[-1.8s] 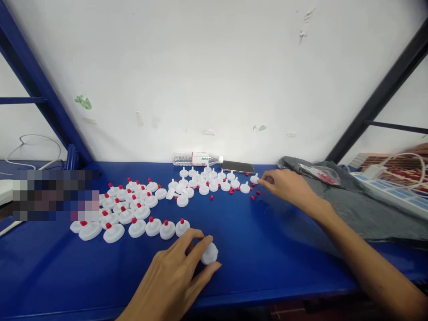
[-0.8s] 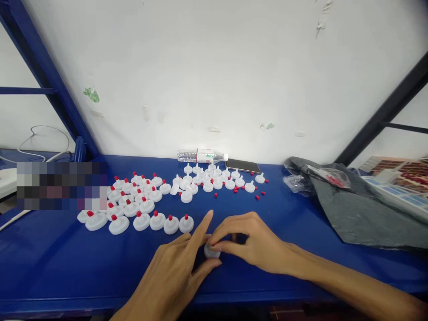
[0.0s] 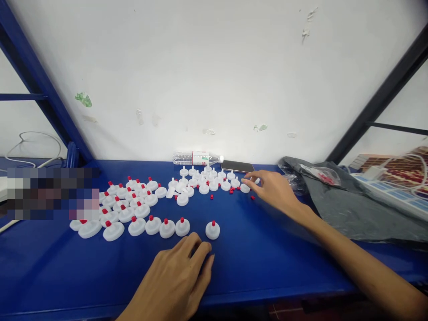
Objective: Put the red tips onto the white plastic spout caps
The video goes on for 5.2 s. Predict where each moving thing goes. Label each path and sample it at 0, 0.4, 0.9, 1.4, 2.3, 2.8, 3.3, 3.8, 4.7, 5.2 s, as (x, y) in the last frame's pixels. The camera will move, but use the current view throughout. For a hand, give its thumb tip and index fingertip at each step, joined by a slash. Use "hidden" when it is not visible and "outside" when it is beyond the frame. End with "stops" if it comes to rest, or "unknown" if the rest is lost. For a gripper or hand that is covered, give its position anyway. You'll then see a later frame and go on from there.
white spout cap: (245, 187) (217, 236) (213, 251) (213, 252) (222, 227) (232, 208) stops
white spout cap: (255, 180) (255, 180) (255, 180) (255, 180) (255, 180) (255, 180) (246, 180) (214, 248) (213, 248) (213, 253)
small red tip: hidden hidden hidden (251, 181) (226, 219) (234, 201) stops
left hand: (206, 256)/(211, 259) (215, 263)/(216, 223) (206, 265)/(214, 250) (214, 259)/(218, 241) (219, 269)/(213, 222) (209, 257)/(215, 222) (209, 258)/(213, 227) (209, 258)/(215, 235) (211, 259)/(216, 233) (215, 261)/(220, 238)
right hand: (245, 180)/(245, 179) (226, 236)/(222, 233) (257, 181)/(258, 181) (252, 182)/(249, 182) (227, 220)/(223, 219) (251, 170)/(249, 172) (249, 173)/(246, 175) (242, 196)/(233, 197) (254, 168)/(251, 169) (220, 264)/(214, 264)

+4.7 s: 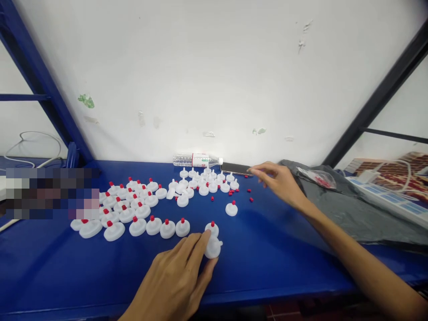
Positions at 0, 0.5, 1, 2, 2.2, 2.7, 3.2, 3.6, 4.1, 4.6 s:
white spout cap: (213, 248) (213, 253) (246, 191) (239, 203) stops
white spout cap: (230, 177) (230, 177) (230, 177) (239, 173) (218, 211) (200, 246) (205, 245) (208, 249) (213, 256) (216, 268)
small red tip: (249, 170) (249, 176) (248, 184) (241, 197) stops
small red tip: hidden hidden hidden (252, 198) (252, 198) (252, 198) (249, 197) (234, 191) (217, 253) hidden
left hand: (211, 259)/(216, 234) (214, 261)/(219, 239) (219, 269)/(219, 230) (212, 260)/(218, 228) (205, 257)/(203, 227) (186, 253)/(203, 242) (202, 256)/(212, 231) (221, 264)/(222, 229) (217, 266)/(217, 229) (218, 269)/(225, 232)
right hand: (252, 171)/(249, 172) (220, 264)/(214, 264) (248, 187)/(248, 187) (246, 182)/(235, 169) (236, 242)/(215, 212) (250, 180)/(246, 186) (251, 195)/(253, 199) (240, 191)/(234, 192) (220, 252)/(216, 257) (222, 265)/(210, 272)

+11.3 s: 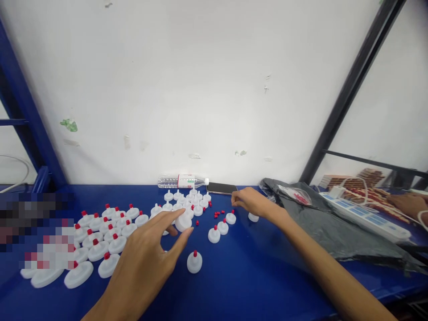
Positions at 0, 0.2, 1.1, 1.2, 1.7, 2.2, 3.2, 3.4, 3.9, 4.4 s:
white spout cap: (183, 221) (187, 223) (209, 214) (217, 198) (235, 204) stops
white spout cap: hidden hidden hidden hidden (166, 228) (165, 233) (195, 227) (191, 222) (182, 227) (185, 225)
small red tip: hidden (220, 182) (214, 204) (221, 191) (237, 198) (237, 198) (235, 200) hidden hidden hidden
small red tip: hidden hidden hidden hidden hidden hidden hidden hidden (221, 213) (215, 203)
left hand: (188, 226)/(186, 211) (191, 229)/(191, 212) (203, 238)/(198, 211) (195, 230)/(195, 211) (161, 220)/(168, 218) (155, 228)/(167, 236) (198, 237)/(200, 215) (193, 230)/(193, 213) (183, 234)/(183, 223) (188, 232)/(184, 217)
right hand: (235, 203)/(233, 207) (226, 188)/(218, 185) (211, 212)/(208, 212) (222, 193)/(218, 194) (234, 201)/(234, 198) (224, 196)/(221, 200) (201, 241)/(190, 219) (210, 219)/(199, 200) (224, 212)/(221, 214) (216, 203)/(214, 206)

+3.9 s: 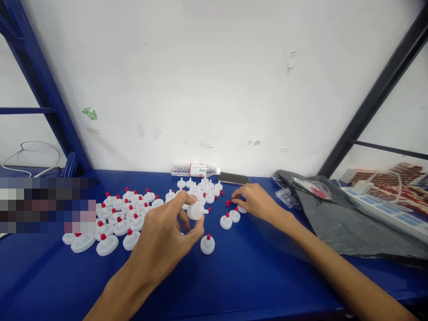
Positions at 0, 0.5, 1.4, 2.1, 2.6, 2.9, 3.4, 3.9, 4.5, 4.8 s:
white spout cap: (196, 210) (198, 209) (212, 215) (246, 204) stops
white spout cap: (218, 186) (218, 186) (218, 186) (218, 186) (218, 186) (218, 186) (214, 188) (198, 200) stops
small red tip: (232, 201) (227, 190) (219, 214) hidden hidden hidden hidden hidden hidden hidden
small red tip: hidden hidden hidden hidden hidden hidden hidden hidden (228, 197) (213, 189)
left hand: (197, 217)/(197, 207) (201, 216)/(197, 202) (216, 229)/(213, 204) (201, 214)/(207, 197) (201, 213)/(207, 200) (199, 213)/(206, 200) (200, 207)/(197, 185) (197, 210)/(196, 193) stops
right hand: (235, 200)/(232, 202) (228, 191)/(226, 193) (224, 211)/(215, 215) (240, 202)/(243, 211) (240, 209)/(245, 211) (227, 183)/(229, 184) (214, 182)/(216, 187) (231, 198)/(228, 193) (234, 200)/(233, 201) (215, 190)/(214, 192)

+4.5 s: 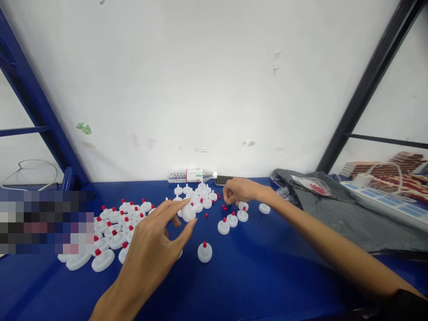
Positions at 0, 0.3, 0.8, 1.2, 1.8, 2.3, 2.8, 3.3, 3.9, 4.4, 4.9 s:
white spout cap: (188, 212) (187, 212) (186, 213) (189, 213) (228, 200) stops
white spout cap: (213, 196) (213, 196) (213, 196) (213, 196) (213, 196) (212, 196) (193, 213) (191, 211) (190, 213) (186, 209) (207, 200)
small red tip: (225, 202) (206, 196) (198, 202) (194, 204) hidden hidden hidden hidden hidden hidden hidden
small red tip: hidden hidden hidden hidden hidden hidden hidden (225, 206) (195, 187) (190, 198) (207, 189)
left hand: (194, 218)/(194, 200) (193, 216)/(192, 199) (195, 217)/(195, 200) (198, 218)/(195, 198) (187, 215)/(190, 204) (188, 216)/(194, 210) (198, 218)/(199, 205) (196, 219)/(196, 204) (194, 219)/(195, 207) (192, 214)/(189, 198) (193, 212)/(181, 186)
right hand: (231, 203)/(230, 205) (207, 197)/(207, 199) (199, 206)/(197, 206) (199, 206)/(189, 213) (226, 198)/(227, 201) (212, 191)/(213, 192) (198, 198)/(196, 202) (228, 207)/(229, 208) (201, 188)/(194, 189) (192, 202)/(190, 202) (205, 194)/(207, 196)

